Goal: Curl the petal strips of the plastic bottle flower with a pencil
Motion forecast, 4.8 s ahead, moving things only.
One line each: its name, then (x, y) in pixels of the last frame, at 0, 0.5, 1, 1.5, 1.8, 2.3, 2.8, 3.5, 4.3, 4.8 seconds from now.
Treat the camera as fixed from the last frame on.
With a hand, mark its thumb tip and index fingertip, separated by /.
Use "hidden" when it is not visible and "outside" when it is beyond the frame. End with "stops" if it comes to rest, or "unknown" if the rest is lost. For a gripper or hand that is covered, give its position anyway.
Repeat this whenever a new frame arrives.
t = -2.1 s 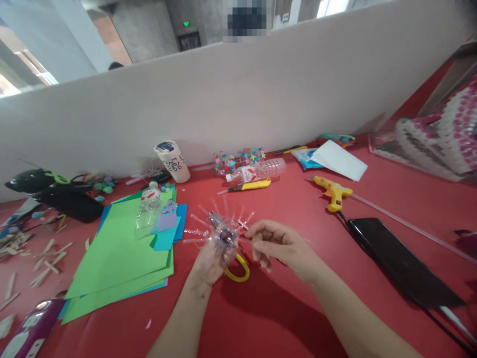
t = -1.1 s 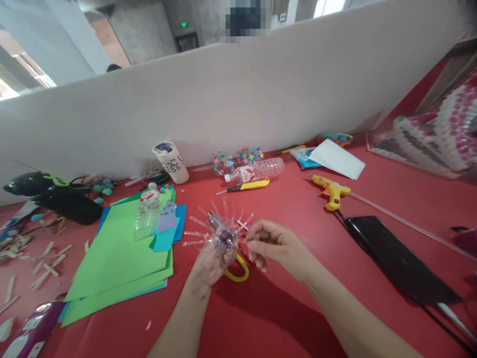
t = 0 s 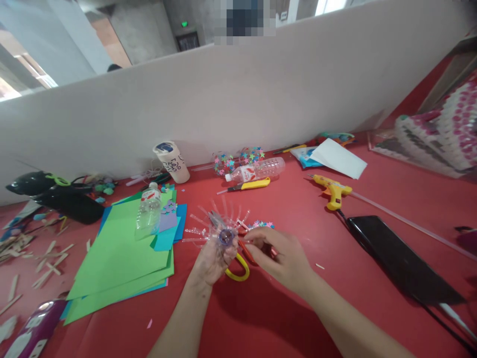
clear plastic bottle flower: (224, 236) (224, 235) (225, 235) (223, 235) (221, 235) (219, 228) (219, 214) (220, 215) (222, 232) (224, 238)
left hand: (222, 226)/(232, 234) (222, 227)/(231, 235) (223, 227)/(230, 236) (222, 224)/(228, 235) (219, 224)/(226, 232) (216, 226)/(221, 227) (213, 225)/(218, 222) (214, 226)/(221, 224) (217, 235)/(223, 224) (219, 241)/(223, 225)
right hand: (250, 246)/(244, 245) (253, 245)/(244, 237) (249, 245)/(242, 239) (252, 233)/(250, 231) (257, 223)/(255, 229) (251, 226)/(254, 232) (248, 228)/(248, 231) (247, 230)/(248, 233) (243, 249)/(242, 245) (245, 255)/(243, 253)

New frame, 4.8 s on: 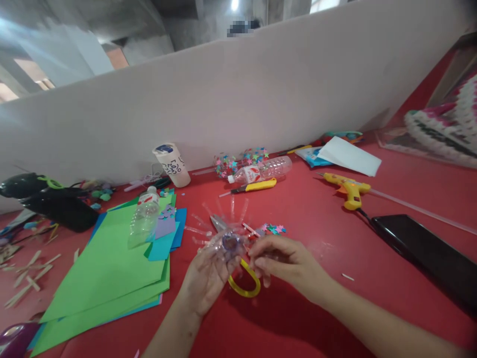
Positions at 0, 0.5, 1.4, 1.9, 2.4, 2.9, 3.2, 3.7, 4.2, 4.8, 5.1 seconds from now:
left hand: (222, 246)/(227, 228) (219, 244)/(223, 228) (221, 244)/(226, 228) (222, 244)/(228, 232) (226, 245)/(228, 230) (221, 243)/(224, 235) (223, 246)/(227, 230) (221, 246)/(226, 233) (223, 245)/(228, 233) (221, 245)/(227, 236) (221, 246)/(226, 239)
right hand: (254, 261)/(252, 259) (257, 258)/(250, 254) (259, 257)/(256, 255) (258, 259)/(258, 258) (259, 258)/(262, 262) (258, 258)/(251, 254) (260, 256)/(254, 255) (258, 257)/(259, 261) (258, 256)/(263, 261) (263, 259)/(262, 255) (262, 258)/(254, 255)

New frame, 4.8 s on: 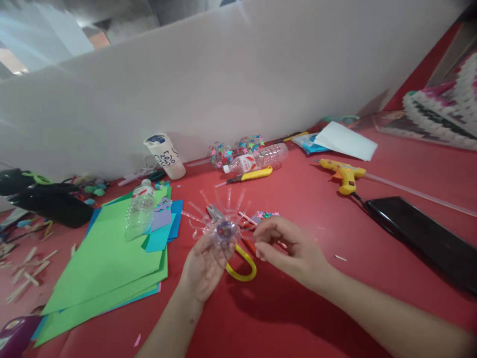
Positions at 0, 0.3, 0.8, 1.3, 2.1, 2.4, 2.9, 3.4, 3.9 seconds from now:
right hand: (258, 244)/(257, 240) (256, 243)/(248, 241) (252, 244)/(255, 243) (251, 247)/(254, 241) (260, 248)/(262, 248) (260, 233)/(260, 231) (260, 245)/(253, 242) (255, 244)/(250, 246) (255, 245)/(248, 250)

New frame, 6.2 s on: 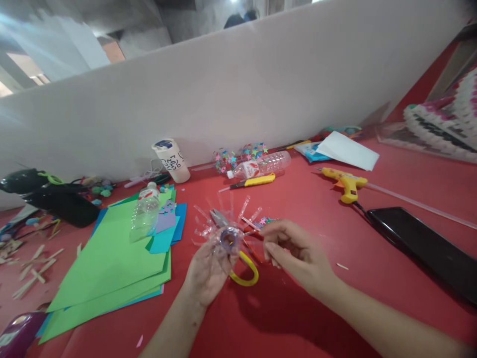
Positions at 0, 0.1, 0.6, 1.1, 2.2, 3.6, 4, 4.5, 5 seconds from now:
left hand: (221, 238)/(227, 230) (221, 238)/(226, 234) (222, 239)/(226, 228) (222, 236)/(228, 233) (224, 238)/(230, 231) (225, 237)/(230, 226) (225, 239)/(229, 224) (223, 237)/(226, 225) (226, 238)/(234, 235)
right hand: (268, 244)/(263, 241) (265, 248)/(258, 241) (259, 254)/(258, 263) (256, 254)/(248, 254) (257, 253)/(257, 257) (257, 258)/(247, 256) (265, 254)/(264, 254) (262, 244)/(254, 240) (263, 256)/(248, 243)

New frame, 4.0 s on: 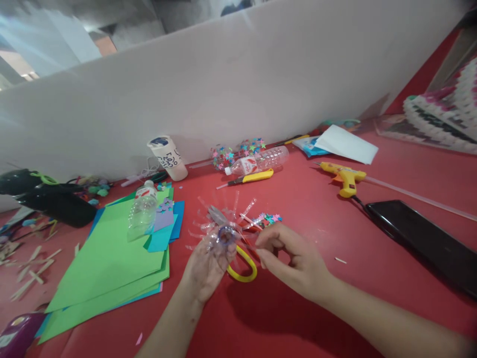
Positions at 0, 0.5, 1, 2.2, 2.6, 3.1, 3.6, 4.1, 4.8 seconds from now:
left hand: (223, 236)/(226, 221) (220, 234)/(224, 222) (223, 235)/(232, 232) (221, 237)/(225, 223) stops
right hand: (262, 250)/(261, 250) (259, 241)/(251, 237) (260, 252)/(245, 240) (261, 241)/(249, 239) (258, 238)/(258, 248) (259, 237)/(252, 231) (257, 244)/(253, 246) (257, 244)/(251, 244) (255, 239)/(264, 244)

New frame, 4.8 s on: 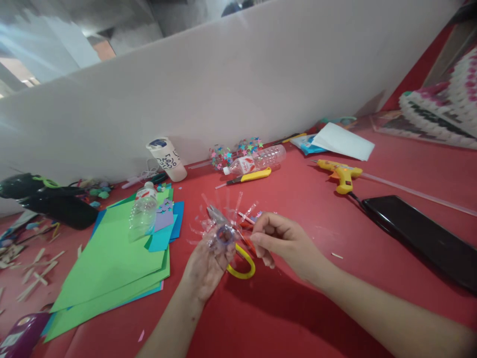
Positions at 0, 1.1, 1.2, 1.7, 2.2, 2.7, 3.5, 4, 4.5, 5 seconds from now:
clear plastic bottle flower: (224, 235) (221, 231) (221, 231) (225, 231) (227, 236) (224, 235) (222, 231) (221, 229) (204, 204) (207, 209)
left hand: (221, 235)/(226, 222) (220, 232)/(227, 228) (220, 233)/(227, 229) (221, 232)/(229, 231) (221, 235)/(226, 228) (220, 236)/(222, 225) (218, 231)/(225, 228) (218, 233)/(225, 230) (200, 209)/(203, 203) (206, 220)/(207, 210)
right hand: (251, 236)/(259, 241) (261, 245)/(245, 232) (260, 244)/(247, 235) (258, 243)/(244, 234) (252, 242)/(255, 245) (250, 242)/(255, 249) (259, 230)/(256, 233) (257, 243)/(248, 243) (228, 185)/(224, 188) (223, 202)/(223, 209)

